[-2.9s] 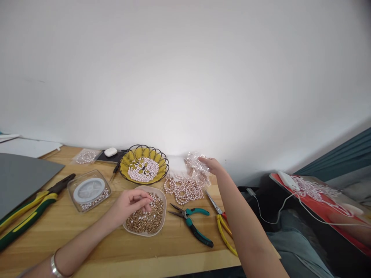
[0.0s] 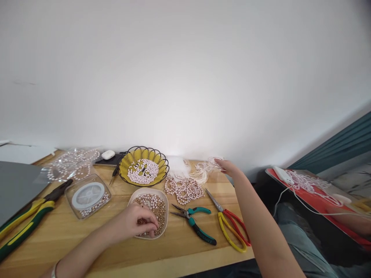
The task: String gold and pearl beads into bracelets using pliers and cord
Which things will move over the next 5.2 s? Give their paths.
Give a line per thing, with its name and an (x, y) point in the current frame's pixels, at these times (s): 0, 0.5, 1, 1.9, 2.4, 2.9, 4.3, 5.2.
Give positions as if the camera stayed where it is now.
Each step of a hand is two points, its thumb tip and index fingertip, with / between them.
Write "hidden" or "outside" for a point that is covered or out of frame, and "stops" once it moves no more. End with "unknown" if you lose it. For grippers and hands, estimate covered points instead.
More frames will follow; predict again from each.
pearl bracelet in clear bag: (214, 177) (213, 165) (205, 168) (87, 156) (88, 159) hidden hidden hidden
pearl bracelet in clear bag: hidden hidden hidden hidden hidden hidden (187, 150) (108, 169)
left hand: (158, 226)/(157, 232) (158, 226)/(157, 232) (158, 227)/(158, 233) (159, 233)/(160, 236) (158, 234)/(161, 237) (159, 230)/(160, 234) stops
right hand: (212, 161)/(212, 161) (206, 157)/(207, 157) (203, 159)/(205, 159) (83, 141)/(86, 142) (90, 149)/(94, 144) (166, 147)/(167, 147) (189, 144)/(189, 144) (152, 150)/(153, 147)

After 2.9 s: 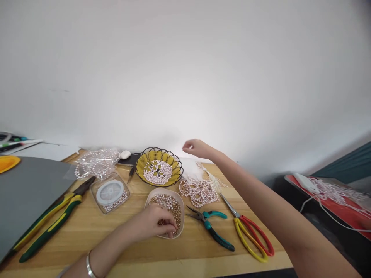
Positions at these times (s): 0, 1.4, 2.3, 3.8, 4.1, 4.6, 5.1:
pearl bracelet in clear bag: hidden (201, 152) (125, 168) stops
small clear plastic bag: hidden hidden hidden hidden (185, 164) (186, 162) (199, 159)
right hand: (180, 149)/(181, 149) (203, 146)/(203, 146) (167, 151)/(167, 148) unknown

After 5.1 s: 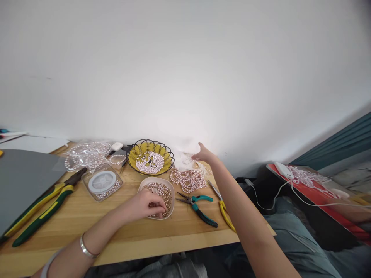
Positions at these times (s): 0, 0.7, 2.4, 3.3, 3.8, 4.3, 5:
small clear plastic bag: (189, 150) (114, 138) (118, 148) hidden hidden hidden hidden
small clear plastic bag: hidden hidden hidden (177, 159) (183, 158) (183, 159) (179, 139)
right hand: (190, 149)/(191, 147) (120, 133)/(122, 126) unknown

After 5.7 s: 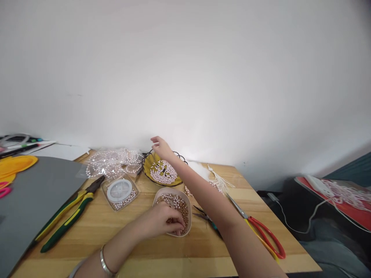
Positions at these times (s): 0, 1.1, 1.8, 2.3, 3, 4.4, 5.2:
small clear plastic bag: hidden (191, 166) (195, 163) (194, 164) (191, 166) (193, 170) (129, 153)
right hand: (149, 143)/(150, 139) (180, 159)/(182, 157) (196, 156)/(197, 155) (196, 159)/(197, 158) (186, 164)/(189, 160) (188, 162)/(190, 159) (134, 150)/(128, 146)

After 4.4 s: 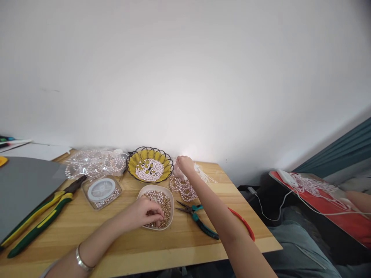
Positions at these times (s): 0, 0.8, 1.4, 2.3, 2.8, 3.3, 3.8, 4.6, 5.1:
small clear plastic bag: (179, 168) (113, 152) hidden hidden hidden hidden hidden hidden hidden
small clear plastic bag: hidden hidden hidden (178, 163) (177, 160) (178, 161) (177, 157) (134, 139) hidden
right hand: (175, 161)/(176, 157) (119, 149)/(112, 145) (182, 166)/(184, 161) (173, 170)/(172, 165) (176, 166)/(173, 158) (173, 172)/(172, 166) (176, 163)/(176, 159) (136, 139)/(134, 140) (176, 156)/(177, 153)

